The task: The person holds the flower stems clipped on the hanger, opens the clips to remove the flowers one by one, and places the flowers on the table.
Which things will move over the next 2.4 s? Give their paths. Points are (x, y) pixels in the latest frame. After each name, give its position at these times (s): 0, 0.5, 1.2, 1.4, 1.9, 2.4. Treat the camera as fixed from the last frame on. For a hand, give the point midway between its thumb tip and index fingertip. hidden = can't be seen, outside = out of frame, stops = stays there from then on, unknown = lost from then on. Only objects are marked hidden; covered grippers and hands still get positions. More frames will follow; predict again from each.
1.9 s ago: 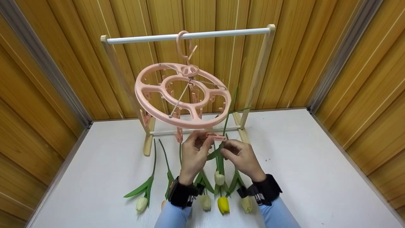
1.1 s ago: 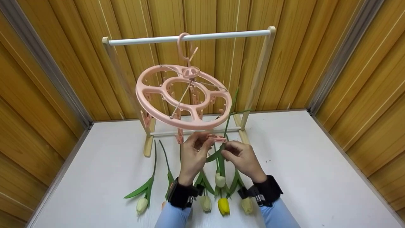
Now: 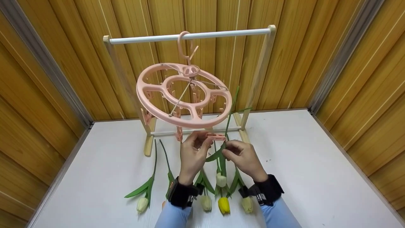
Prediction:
white tulip: (224, 145) (224, 145) (225, 145) (227, 146) (230, 146) (233, 144)
right hand: (226, 151) (225, 152) (227, 151) (229, 151) (232, 150) (235, 150)

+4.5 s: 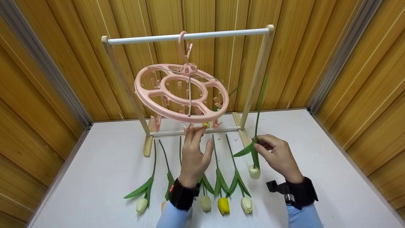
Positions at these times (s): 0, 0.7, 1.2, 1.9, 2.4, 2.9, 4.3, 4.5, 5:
white tulip: (255, 141) (261, 145) (263, 147) (264, 148) (263, 151) (262, 154) (259, 163) stops
left hand: (213, 134) (215, 135) (215, 136) (217, 137) (220, 139) (224, 141) (227, 147) stops
right hand: (257, 145) (263, 149) (266, 152) (266, 152) (266, 155) (264, 158) (263, 167) stops

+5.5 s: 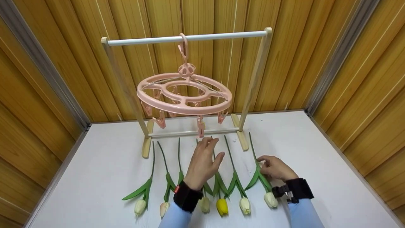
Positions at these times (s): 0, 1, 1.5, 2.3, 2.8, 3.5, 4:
left hand: (225, 148) (222, 147) (217, 142) (199, 142) (174, 135) (169, 131) (181, 136)
right hand: (262, 169) (264, 167) (258, 161) (236, 148) (218, 140) (201, 130) (200, 125)

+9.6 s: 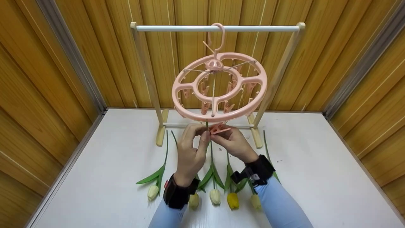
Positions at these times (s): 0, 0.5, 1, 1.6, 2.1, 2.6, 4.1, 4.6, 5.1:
yellow tulip: (208, 130) (212, 136) (208, 137) (202, 135) (201, 135) (202, 135) (198, 137) stops
left hand: (211, 133) (213, 136) (215, 137) (210, 135) (209, 136) (208, 141) (203, 144) stops
right hand: (212, 138) (215, 135) (215, 134) (208, 140) (213, 129) (212, 129) (209, 127) (211, 128) (212, 130)

